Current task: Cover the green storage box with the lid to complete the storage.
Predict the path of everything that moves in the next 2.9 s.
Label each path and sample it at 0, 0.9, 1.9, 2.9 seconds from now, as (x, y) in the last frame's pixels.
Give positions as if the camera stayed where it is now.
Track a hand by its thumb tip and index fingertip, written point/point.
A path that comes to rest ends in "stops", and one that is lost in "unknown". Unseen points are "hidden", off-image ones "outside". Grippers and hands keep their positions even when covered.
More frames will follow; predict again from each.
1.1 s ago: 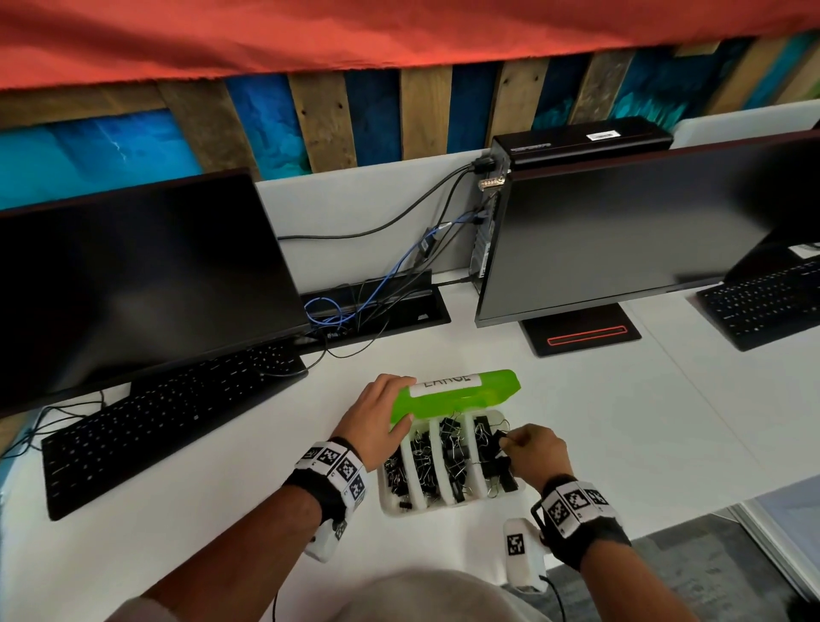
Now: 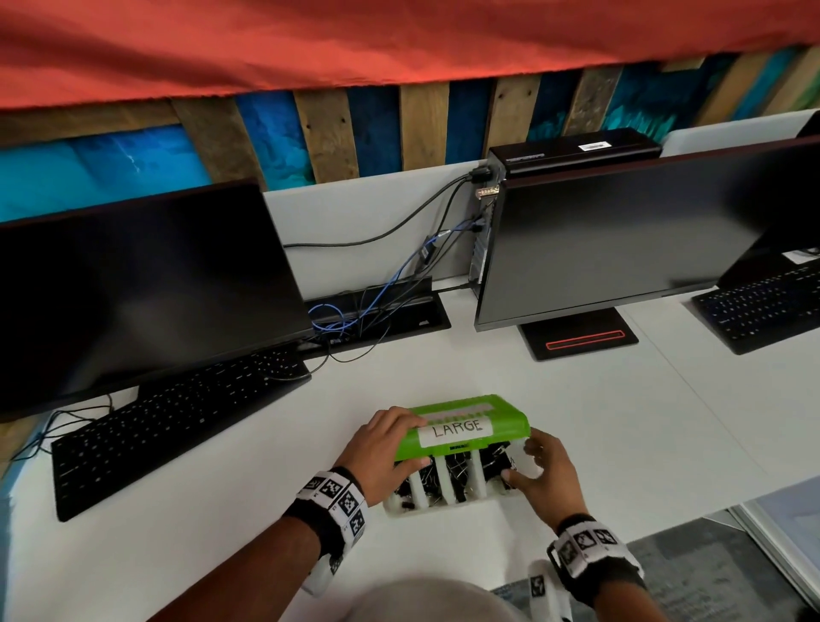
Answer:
green storage box lid labeled LARGE: (459, 426) (452, 458) stops
left hand: (428, 457)/(425, 419) (436, 518)/(435, 491) (453, 508)/(449, 474) (456, 513)/(454, 460)
right hand: (506, 475)/(523, 437) (501, 459)/(509, 427) (502, 505)/(494, 493) (490, 523)/(497, 491)

